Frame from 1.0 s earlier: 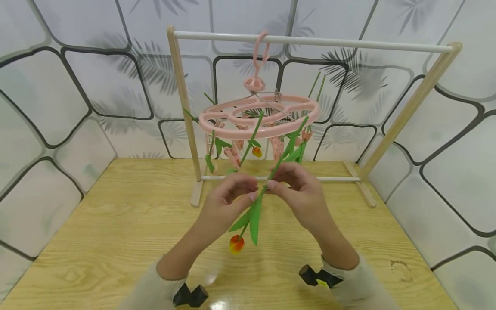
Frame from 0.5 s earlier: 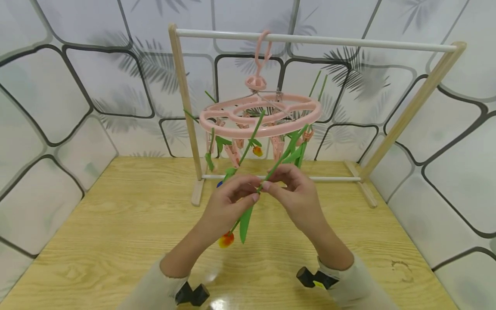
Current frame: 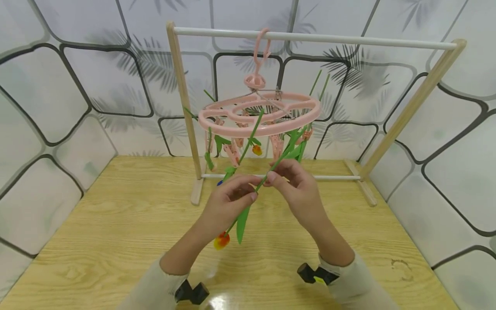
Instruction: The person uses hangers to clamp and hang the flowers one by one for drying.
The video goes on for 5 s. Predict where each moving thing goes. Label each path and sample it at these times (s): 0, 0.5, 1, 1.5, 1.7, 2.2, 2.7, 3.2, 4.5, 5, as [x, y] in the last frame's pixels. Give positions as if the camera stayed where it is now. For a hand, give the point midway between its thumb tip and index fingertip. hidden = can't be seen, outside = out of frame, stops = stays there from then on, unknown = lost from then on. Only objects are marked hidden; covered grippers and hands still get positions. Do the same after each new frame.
red-yellow tulip with green stem: [257, 191] [254, 191] [256, 193] [257, 195] [257, 196] [257, 197] [252, 198] [262, 195] [263, 173] [263, 172]
left hand: [260, 188] [259, 186] [260, 188] [262, 191] [263, 192] [262, 193] [255, 198] [269, 192] [282, 161] [281, 160]
right hand: [270, 171] [293, 150] [282, 144] [277, 143] [273, 145] [271, 146] [282, 143] [286, 143] [278, 149] [277, 148]

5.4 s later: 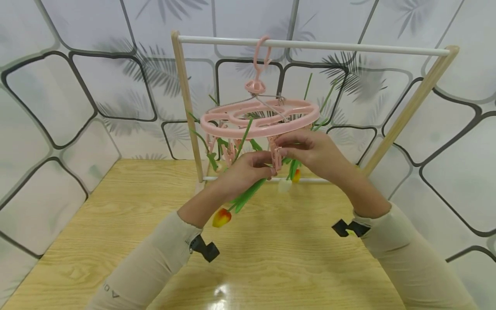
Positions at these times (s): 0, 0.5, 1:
right hand: [277, 148] [292, 144] [312, 158]

